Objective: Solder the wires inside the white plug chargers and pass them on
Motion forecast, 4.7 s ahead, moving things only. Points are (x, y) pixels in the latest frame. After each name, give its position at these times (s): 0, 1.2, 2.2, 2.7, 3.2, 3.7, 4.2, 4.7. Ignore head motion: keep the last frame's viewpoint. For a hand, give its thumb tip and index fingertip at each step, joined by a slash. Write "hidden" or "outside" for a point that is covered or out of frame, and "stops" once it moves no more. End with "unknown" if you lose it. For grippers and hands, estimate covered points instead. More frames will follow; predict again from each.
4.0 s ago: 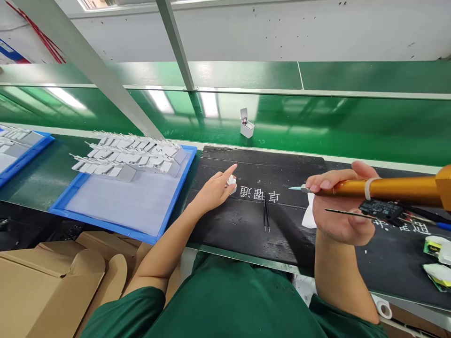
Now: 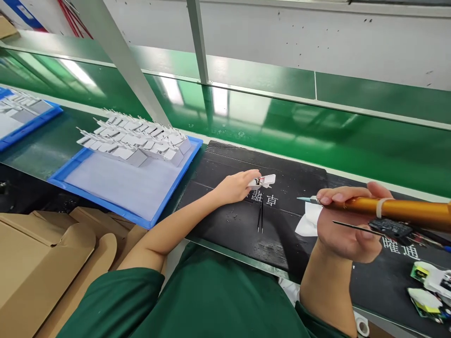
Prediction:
white plug charger: (259, 181) (256, 187) (259, 192) (257, 187) (248, 182) (241, 178) (244, 175) (247, 182)
orange dispensing pen with blue tip: (384, 207) (324, 199) (302, 201) (308, 205) (342, 196) (357, 195) (356, 197) (365, 196)
left hand: (247, 188)/(260, 179) (259, 197)/(261, 180) (262, 201)/(263, 183) (260, 196)/(260, 177) (252, 185)/(252, 176) (243, 188)/(240, 179) (247, 178)/(249, 169) (249, 186)/(251, 176)
right hand: (362, 226)/(374, 184) (310, 218)/(335, 176) (286, 226)/(322, 170) (315, 253)/(325, 176) (336, 219)/(357, 171) (350, 213)/(369, 175) stops

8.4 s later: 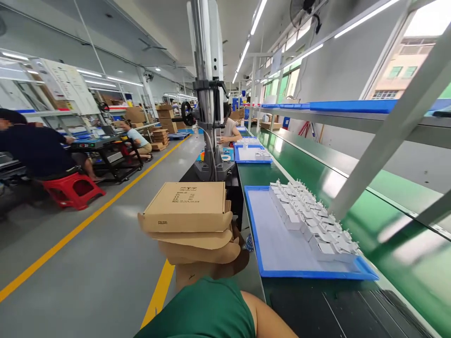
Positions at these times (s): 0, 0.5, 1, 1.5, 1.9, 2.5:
black tweezers: hidden hidden (395, 284) (399, 290) (411, 306) (417, 317)

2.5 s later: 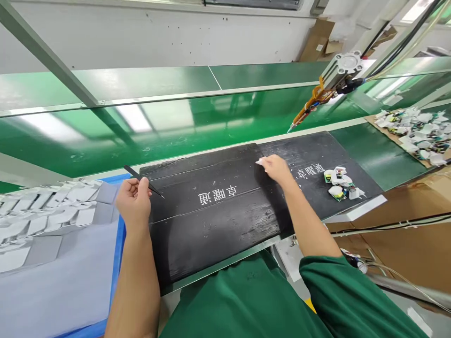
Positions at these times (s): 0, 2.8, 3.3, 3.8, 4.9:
black tweezers: (144, 182) (190, 199) stops
white tissue: (261, 162) (259, 202) stops
right hand: (262, 157)/(259, 161) (228, 182)/(223, 182) stops

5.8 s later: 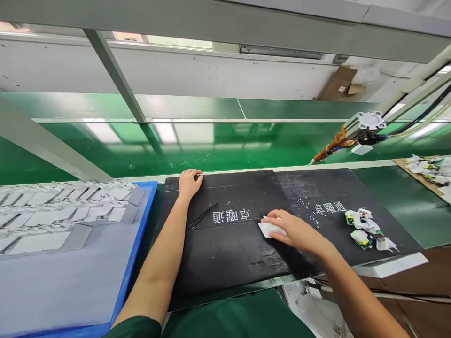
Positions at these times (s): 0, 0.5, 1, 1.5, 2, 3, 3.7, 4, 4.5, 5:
white plug charger: (362, 149) (362, 149) (362, 149) (362, 149) (362, 149) (362, 149) (362, 149) (362, 149) (362, 149) (301, 148)
white tissue: (270, 229) (283, 234) (292, 207) (270, 216) (264, 222) (269, 221) stops
right hand: (267, 230)/(257, 223) (295, 240)/(285, 236) (297, 210)/(288, 200) (273, 228)/(267, 210) (257, 232)/(250, 221) (241, 197)/(236, 192) (248, 195)/(237, 191) (248, 195)/(237, 191) (249, 175)/(250, 172) (271, 155)/(278, 151)

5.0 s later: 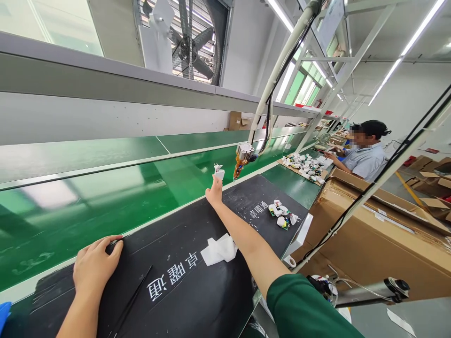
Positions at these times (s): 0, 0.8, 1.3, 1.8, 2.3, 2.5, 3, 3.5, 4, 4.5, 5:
white plug charger: (219, 174) (203, 177) (193, 184) (168, 239) (167, 242) (173, 238) (127, 257) outside outside outside (168, 332)
orange dispensing pen with blue tip: (240, 162) (240, 162) (240, 162) (240, 162) (240, 162) (240, 162) (240, 162) (236, 173) (222, 252) (203, 333) (213, 325)
left hand: (117, 240)/(120, 239) (117, 241)/(122, 238) (116, 243)/(124, 239) (118, 241)/(126, 235) (178, 233)/(178, 217) (191, 237)/(181, 218) (172, 229)/(164, 217) (177, 299)/(173, 271) (182, 333)/(175, 318) (194, 315)/(181, 293) (197, 308)/(183, 287)
right hand: (203, 184)/(208, 178) (201, 181)/(206, 178) (194, 181)/(198, 178) (186, 239)/(182, 222) (177, 236)/(179, 218) (179, 234)/(183, 214) (237, 186)/(249, 169) (227, 182)/(233, 170) (236, 259)/(225, 231) (237, 333)/(218, 309) (232, 318)/(219, 292)

